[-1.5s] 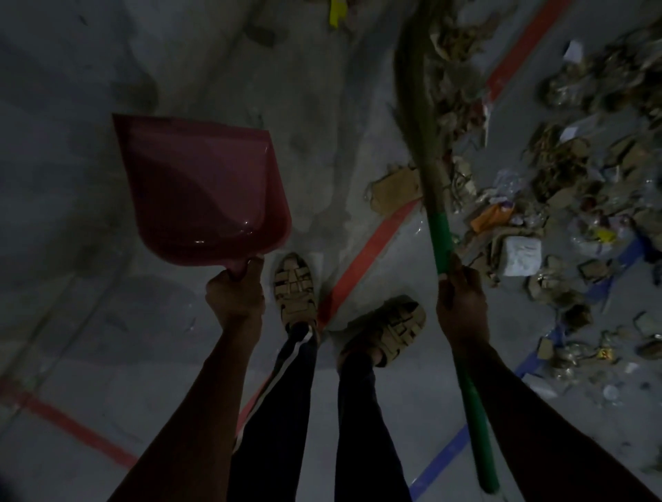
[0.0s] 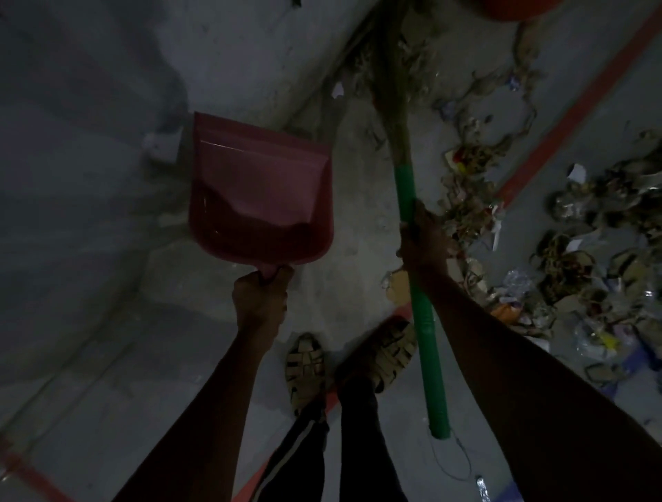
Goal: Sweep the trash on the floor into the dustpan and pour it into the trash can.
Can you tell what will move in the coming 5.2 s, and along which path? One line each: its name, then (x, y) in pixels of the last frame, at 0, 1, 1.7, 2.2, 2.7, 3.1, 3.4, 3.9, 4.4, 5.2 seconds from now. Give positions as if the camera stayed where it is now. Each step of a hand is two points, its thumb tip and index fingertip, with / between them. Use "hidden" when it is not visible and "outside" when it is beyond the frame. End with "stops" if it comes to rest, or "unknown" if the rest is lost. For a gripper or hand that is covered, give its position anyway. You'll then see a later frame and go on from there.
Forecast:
red plastic dustpan: (262, 194) (335, 140) (275, 136) (278, 124) (278, 120) (285, 116) (285, 119) (286, 129) (290, 137) (308, 158)
grass broom with green handle: (405, 191) (491, 200) (375, 171) (421, 227) (360, 159) (409, 200) (431, 202) (414, 82) (478, 219) (448, 109)
pile of cardboard, paper and plastic scraps: (584, 248) (617, 235) (563, 217) (559, 217) (557, 202) (561, 208) (565, 206) (596, 175) (606, 206) (641, 197)
left hand: (291, 265)/(279, 286) (347, 211)/(341, 240) (284, 212)/(270, 231) (280, 200)/(266, 219) (277, 198)/(261, 214) (291, 193)/(276, 213) (291, 196)/(277, 214) (296, 200)/(276, 221) (299, 212)/(286, 229) (318, 231)/(301, 248)
right hand: (402, 221)/(413, 199) (492, 241)/(504, 212) (381, 190)/(384, 173) (419, 266)/(424, 237) (364, 184)/(368, 162) (408, 239)/(413, 209) (422, 251)/(437, 217) (412, 99)/(415, 95) (475, 243)/(482, 233) (446, 123)/(448, 120)

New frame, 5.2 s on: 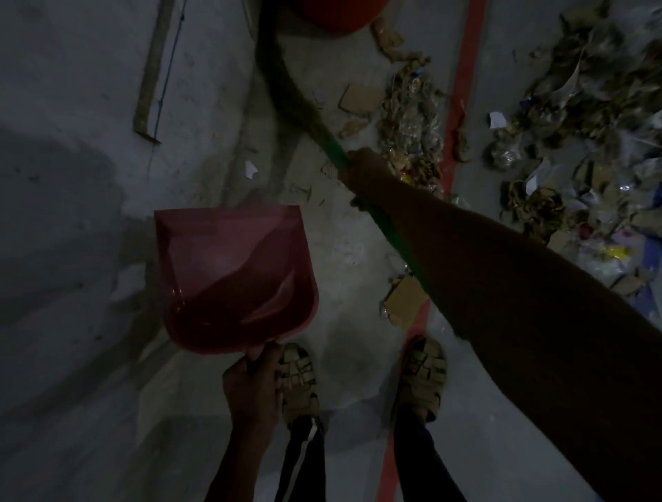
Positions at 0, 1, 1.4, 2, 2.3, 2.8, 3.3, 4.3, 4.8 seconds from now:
red plastic dustpan: (236, 279) (218, 285) (219, 295) (221, 285) (240, 281) (307, 243) (441, 190) (396, 110) (375, 78)
grass broom with green handle: (339, 157) (326, 254) (433, 279) (394, 294) (468, 296) (462, 310) (610, 273) (508, 166) (480, 167)
pile of cardboard, paper and plastic scraps: (553, 150) (538, 194) (535, 195) (551, 206) (556, 201) (609, 198) outside outside outside
left hand: (282, 339)/(273, 368) (266, 342)/(261, 377) (268, 352)/(268, 382) (274, 339)/(276, 371) (291, 336)/(291, 368) (342, 305)/(337, 335) (444, 271)/(431, 294) (396, 183)/(383, 206) (370, 155)/(360, 168)
right hand: (344, 172)/(346, 164) (345, 272)/(338, 256) (441, 329)/(440, 292) (420, 322)/(406, 299) (479, 325)/(474, 301) (481, 349)/(472, 314) (608, 317)/(611, 291) (502, 204)/(508, 184) (480, 204)/(487, 180)

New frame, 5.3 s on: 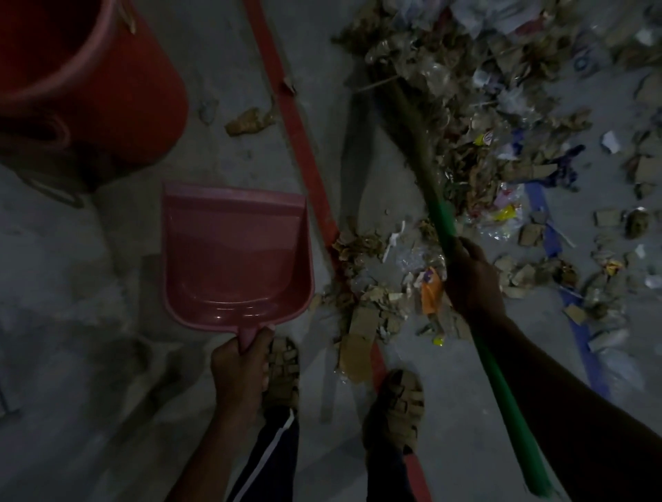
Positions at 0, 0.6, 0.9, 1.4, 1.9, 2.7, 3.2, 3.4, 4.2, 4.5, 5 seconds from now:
red plastic dustpan: (237, 259) (179, 273) (159, 274) (183, 266) (222, 261) (281, 316) (281, 359) (271, 389) outside outside outside
grass broom with green handle: (445, 223) (287, 220) (284, 218) (422, 190) (379, 265) (443, 324) (485, 300) (479, 318) (539, 354) (531, 390) (535, 407)
pile of cardboard, paper and plastic scraps: (486, 119) (442, 126) (435, 129) (466, 120) (480, 135) (529, 149) (506, 171) (506, 167) (535, 195) (560, 230) (547, 233)
left hand: (271, 324)/(263, 351) (223, 328)/(221, 356) (208, 326)/(206, 356) (229, 320)/(222, 348) (263, 321)/(259, 347) (334, 372)/(335, 403) (338, 409)/(339, 437) (336, 428)/(339, 453) outside outside outside
right hand: (452, 268)/(452, 238) (305, 252)/(303, 231) (299, 244)/(295, 226) (429, 234)/(432, 203) (397, 302)/(390, 277) (467, 369)/(454, 337) (503, 348)/(495, 316) (500, 363)/(490, 331) (565, 383)/(555, 358) (566, 426)/(548, 395) (586, 429)/(559, 406)

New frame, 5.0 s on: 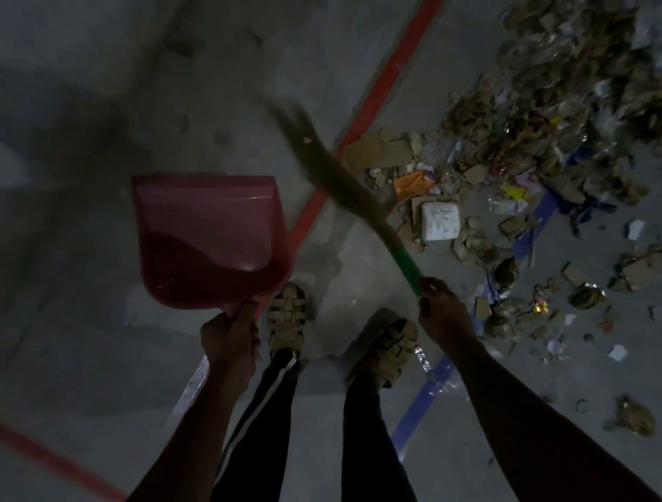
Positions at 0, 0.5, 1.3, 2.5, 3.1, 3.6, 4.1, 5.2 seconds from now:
red plastic dustpan: (212, 241) (221, 252) (250, 246) (337, 116) (327, 148) (358, 187) (369, 208) (487, 178)
grass broom with green handle: (405, 265) (378, 258) (401, 256) (421, 285) (464, 286) (489, 299) (492, 317) (578, 220)
pile of cardboard, paper and plastic scraps: (548, 129) (526, 124) (527, 140) (572, 133) (575, 124) (580, 142) (588, 150) outside
left hand: (258, 299)/(252, 330) (269, 299)/(264, 325) (293, 283)/(297, 298) (353, 170)/(356, 203) (350, 206)/(350, 234) (378, 241)/(375, 270) (391, 262)/(387, 290) (508, 235)/(505, 265)
right hand: (423, 302)/(420, 281) (396, 296)/(389, 267) (415, 287)/(413, 265) (438, 320)/(434, 296) (482, 325)/(477, 303) (489, 343)/(492, 323) (512, 357)/(506, 334) (582, 258)/(585, 231)

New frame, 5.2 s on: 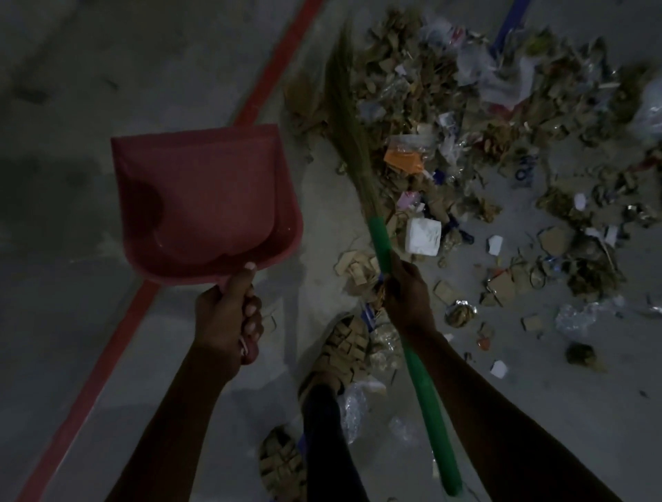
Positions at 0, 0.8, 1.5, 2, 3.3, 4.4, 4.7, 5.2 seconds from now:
red plastic dustpan: (206, 205) (234, 128) (243, 95) (244, 117) (329, 103) (247, 24) (237, 6) (301, 6)
grass broom with green handle: (381, 240) (430, 166) (478, 202) (387, 205) (567, 191) (347, 73) (377, 74) (471, 100)
pile of cardboard, paper and plastic scraps: (465, 135) (472, 96) (505, 104) (495, 102) (542, 98) (499, 42) (487, 38) (526, 59)
left hand: (254, 262)/(247, 294) (271, 184)/(261, 210) (268, 164)/(253, 187) (271, 182)/(261, 203) (347, 171)/(337, 191) (272, 82)/(263, 100) (263, 66)/(253, 76) (314, 65)/(303, 80)
right hand: (388, 278)/(390, 251) (434, 191)/(437, 182) (477, 238)/(478, 225) (387, 245)/(393, 219) (553, 236)/(569, 205) (354, 101)/(357, 81) (387, 99)/(388, 86) (457, 116)/(466, 115)

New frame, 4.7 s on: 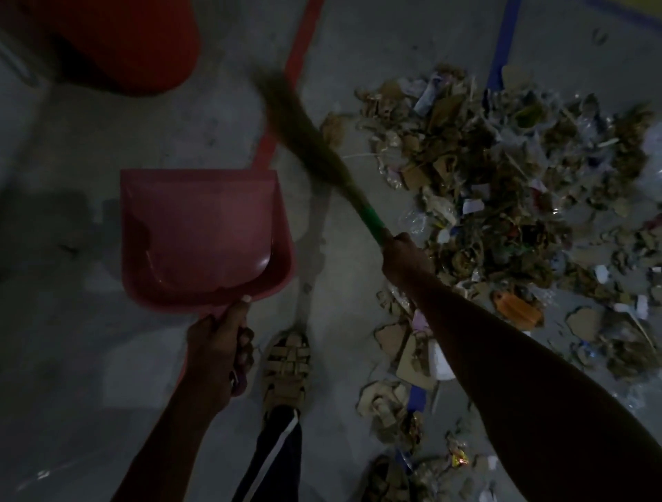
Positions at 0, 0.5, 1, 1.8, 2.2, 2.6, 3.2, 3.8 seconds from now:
red plastic dustpan: (205, 241) (283, 230) (330, 318) (256, 491) outside outside outside outside
grass broom with green handle: (372, 221) (484, 237) (560, 344) (413, 425) (529, 381) (512, 495) (643, 444) outside
pile of cardboard, paper and plastic scraps: (496, 186) (542, 197) (599, 255) (554, 294) (563, 291) (639, 341) outside (660, 336)
left hand: (249, 297)/(240, 321) (311, 289)/(302, 322) (361, 377)/(355, 416) outside outside outside outside outside
right hand: (390, 252)/(387, 231) (472, 259)/(481, 250) (569, 390)/(569, 355) (443, 463)/(429, 429) (542, 429)/(539, 398) outside/(536, 499) outside outside

